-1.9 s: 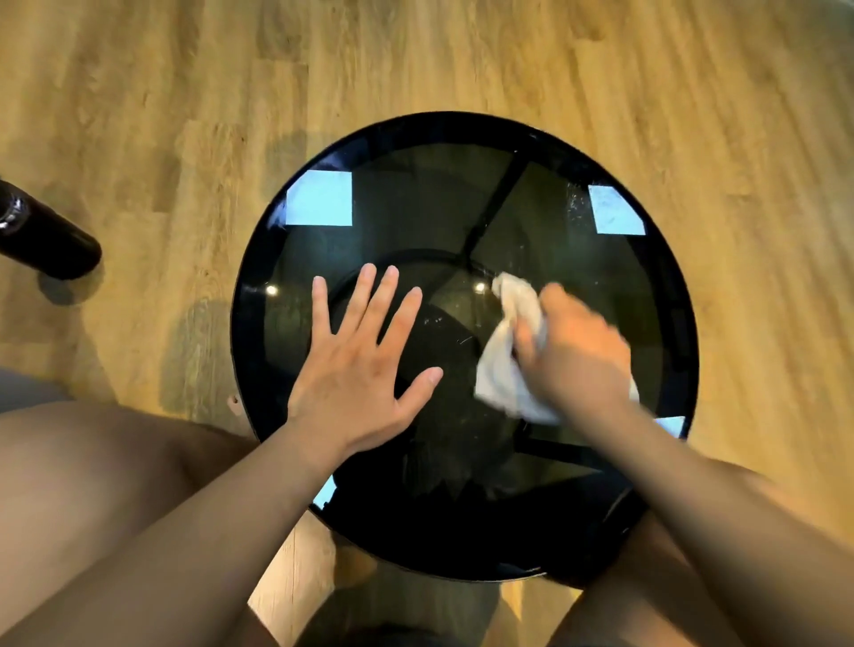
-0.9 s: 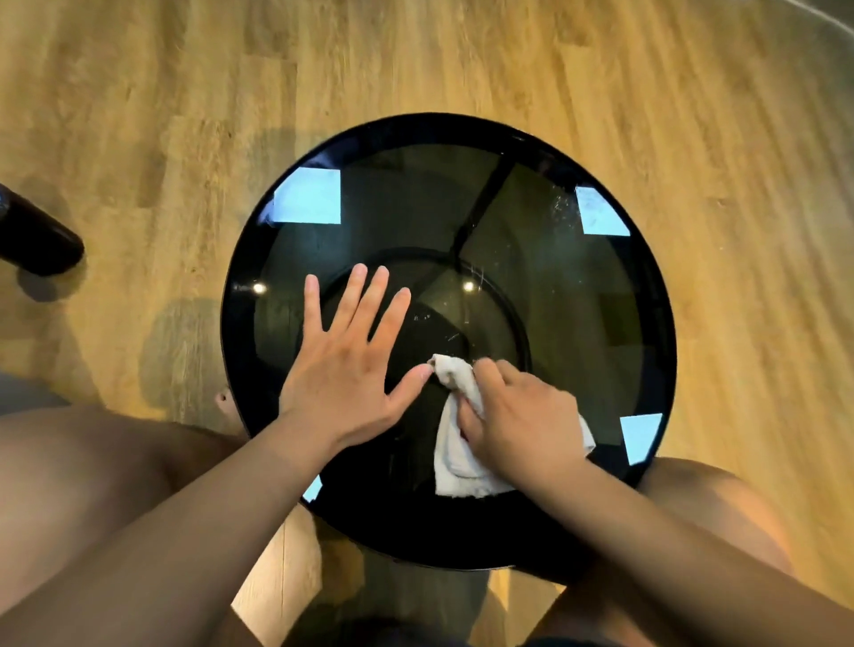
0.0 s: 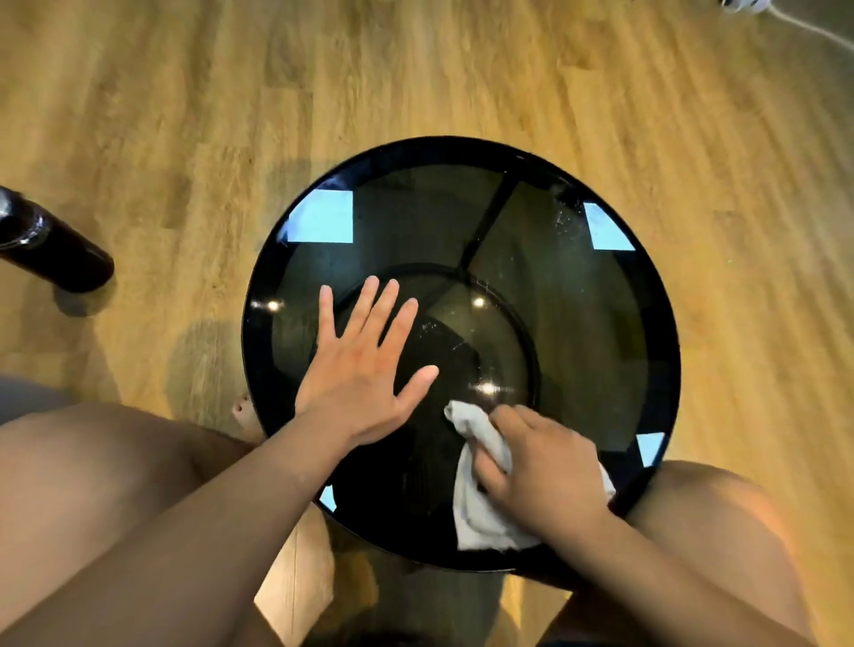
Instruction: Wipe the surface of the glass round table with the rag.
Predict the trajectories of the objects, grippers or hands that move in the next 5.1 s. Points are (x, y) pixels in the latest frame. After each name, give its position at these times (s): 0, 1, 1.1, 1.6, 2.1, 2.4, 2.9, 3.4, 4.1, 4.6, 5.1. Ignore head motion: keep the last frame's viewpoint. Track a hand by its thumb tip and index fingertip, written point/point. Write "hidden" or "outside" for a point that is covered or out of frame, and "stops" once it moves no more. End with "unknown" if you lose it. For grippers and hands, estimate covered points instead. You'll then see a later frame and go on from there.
white rag: (483, 494) (486, 314) (478, 295) (485, 306) (488, 321) (505, 372) (521, 353) (512, 338) (518, 311) (525, 318) (526, 307)
right hand: (478, 439)/(501, 437) (482, 255)/(478, 242) (482, 240)/(480, 231) (485, 257)/(481, 245) (482, 269)/(478, 256) (505, 314)/(500, 290) (512, 292)/(508, 259) (512, 286)/(510, 271) (510, 239)/(503, 234) (509, 246)/(509, 246) (506, 231)/(509, 238)

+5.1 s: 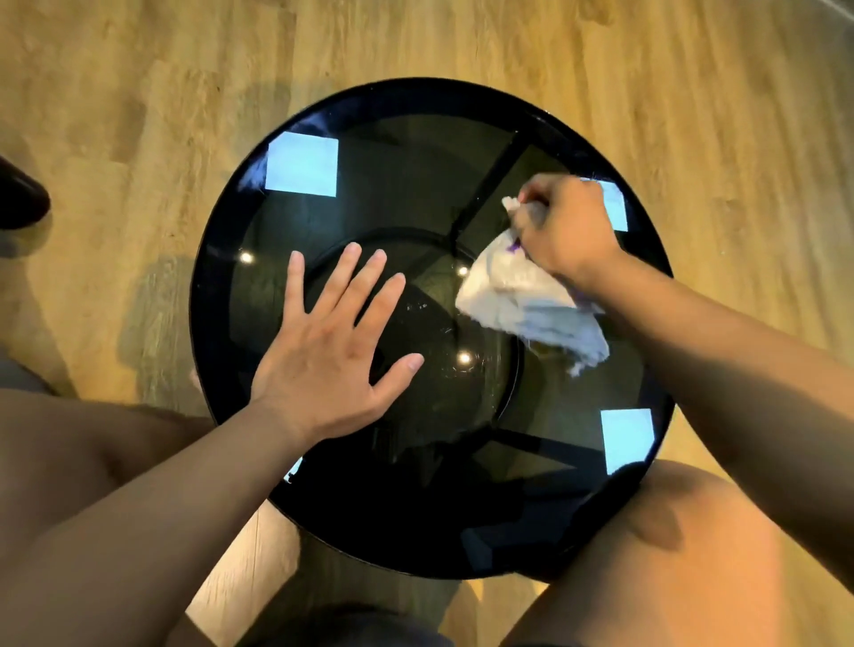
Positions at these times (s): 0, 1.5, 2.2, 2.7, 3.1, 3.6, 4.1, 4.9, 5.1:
white rag: (526, 293) (516, 301) (583, 204) (411, 128) (605, 357) (440, 398) (512, 153) (451, 309) (481, 154)
right hand: (513, 203)/(515, 212) (513, 263)/(509, 261) (605, 146)/(603, 143) (448, 75)/(448, 69) (625, 336)/(626, 332) (455, 336)/(459, 327) (539, 96)/(542, 121) (467, 232)/(477, 224) (504, 116)/(515, 115)

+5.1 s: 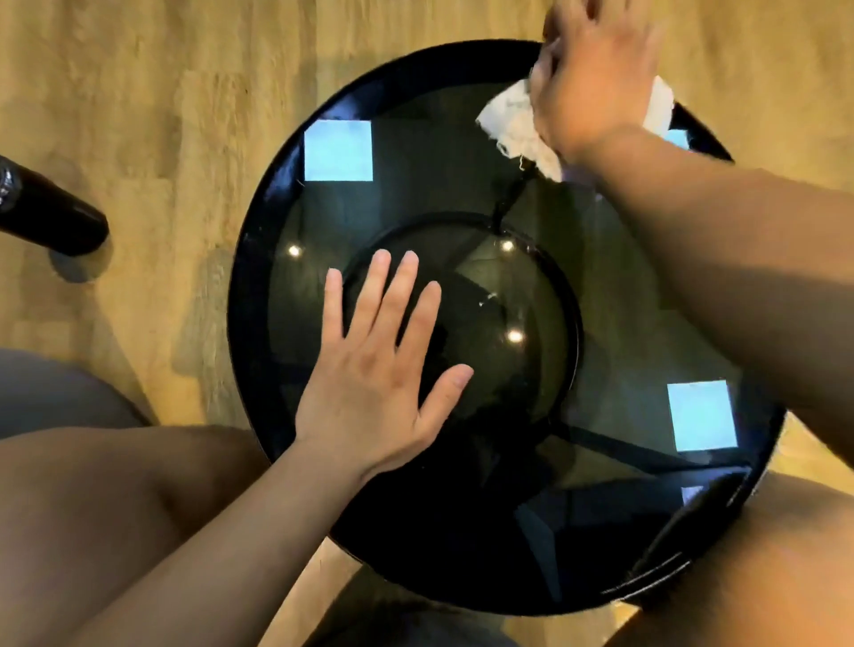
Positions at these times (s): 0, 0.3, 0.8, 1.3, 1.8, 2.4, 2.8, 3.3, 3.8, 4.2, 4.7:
white rag: (528, 128) (520, 126) (531, 526) (541, 206) (539, 320) (406, 296) (513, 545) (337, 235) (341, 232) (370, 202) (694, 197)
left hand: (462, 360)/(426, 286) (461, 349)/(427, 276) (360, 372)/(329, 281) (370, 386)/(339, 291) (354, 364)/(322, 271) (322, 351)/(274, 260) (352, 348)/(343, 301) (348, 351)/(303, 273) (343, 353)/(304, 281) (348, 351)/(318, 289) (367, 350)/(330, 287)
right hand: (554, 79)/(568, 75) (516, 73)/(551, 74) (483, 537)/(493, 508) (492, 122)/(513, 126) (504, 274)/(512, 285) (282, 251)/(302, 257) (476, 547)/(463, 512) (260, 156)/(271, 159) (260, 190)/(284, 189) (273, 130)/(297, 119) (712, 123)/(723, 144)

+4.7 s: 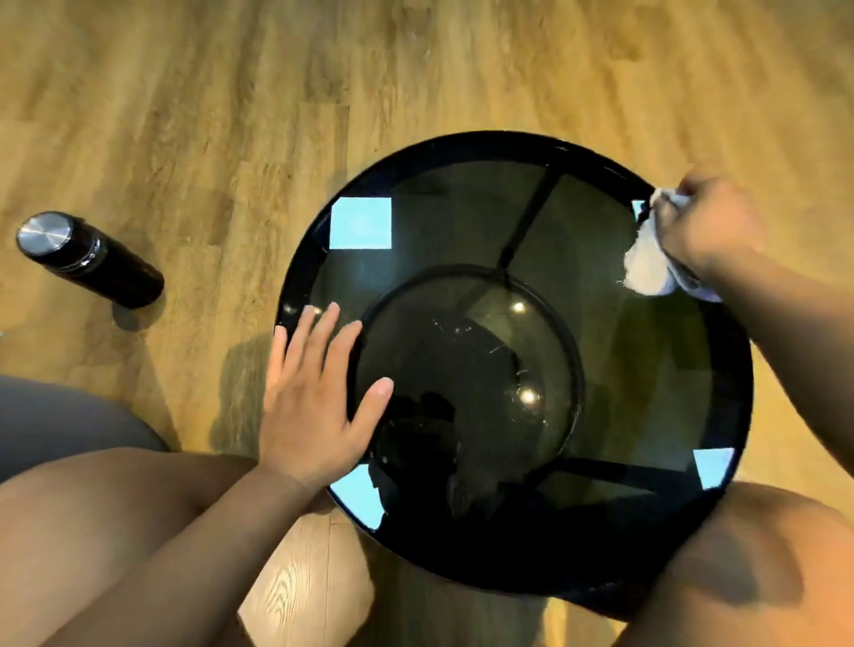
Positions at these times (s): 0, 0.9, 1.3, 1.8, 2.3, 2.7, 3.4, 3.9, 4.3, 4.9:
white rag: (657, 256) (707, 402) (543, 467) (638, 414) (698, 333) (684, 349) (713, 338) (705, 341) (706, 339) (694, 360)
right hand: (661, 199)/(674, 214) (703, 337)/(712, 339) (526, 379)/(534, 378) (593, 348)/(594, 341) (639, 278)/(659, 285) (628, 294)/(632, 291) (637, 287)/(651, 289) (634, 282)/(652, 285) (635, 285)/(657, 285) (635, 302)/(638, 312)

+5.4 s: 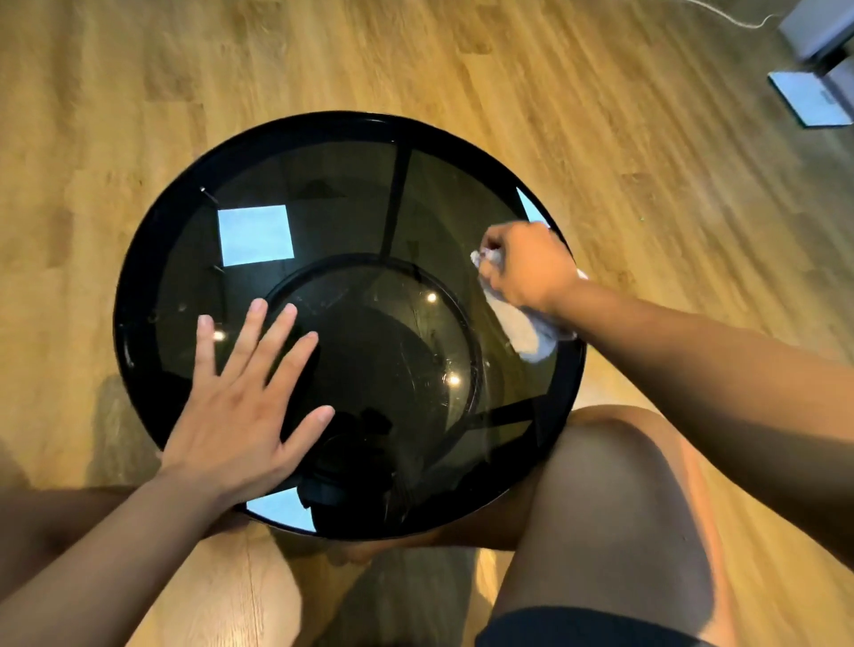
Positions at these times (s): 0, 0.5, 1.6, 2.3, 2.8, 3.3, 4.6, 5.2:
white rag: (524, 317) (542, 358) (530, 293) (499, 323) (505, 274) (429, 391) (468, 390) (373, 176)
left hand: (329, 404)/(305, 342) (332, 404)/(310, 344) (333, 404)/(312, 340) (331, 405)/(310, 341) (331, 402)/(311, 339) (323, 404)/(295, 340) (330, 405)/(292, 329) (322, 401)/(294, 329)
right hand: (481, 264)/(486, 267) (486, 297)/(486, 296) (494, 232)/(496, 238) (457, 259)/(461, 267) (480, 226)/(480, 234) (333, 390)/(341, 378) (365, 390)/(387, 398) (343, 119)/(343, 112)

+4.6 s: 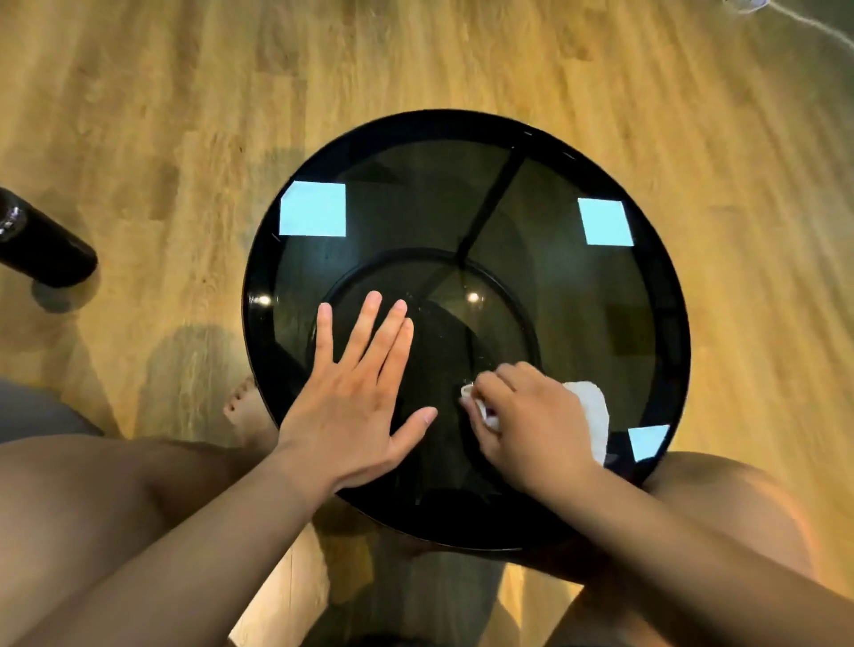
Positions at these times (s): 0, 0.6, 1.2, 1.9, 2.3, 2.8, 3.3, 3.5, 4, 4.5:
white rag: (574, 416) (485, 179) (582, 460) (553, 172) (632, 386) (499, 494) (310, 289) (314, 179) (594, 201) (573, 209)
left hand: (430, 404)/(400, 322) (420, 398)/(400, 322) (426, 400)/(401, 326) (422, 404)/(410, 332) (427, 391)/(409, 324) (403, 369)/(388, 308) (384, 371)/(365, 296) (402, 374)/(370, 295) (408, 366)/(379, 301) (410, 370)/(383, 301)
right hand: (465, 395)/(485, 407) (471, 118)/(469, 110) (472, 424)/(493, 436) (540, 122)/(554, 128) (614, 328)/(622, 344) (489, 500)/(509, 430) (309, 300)/(325, 265) (314, 158)/(337, 131) (597, 184)/(628, 180) (551, 177)/(513, 135)

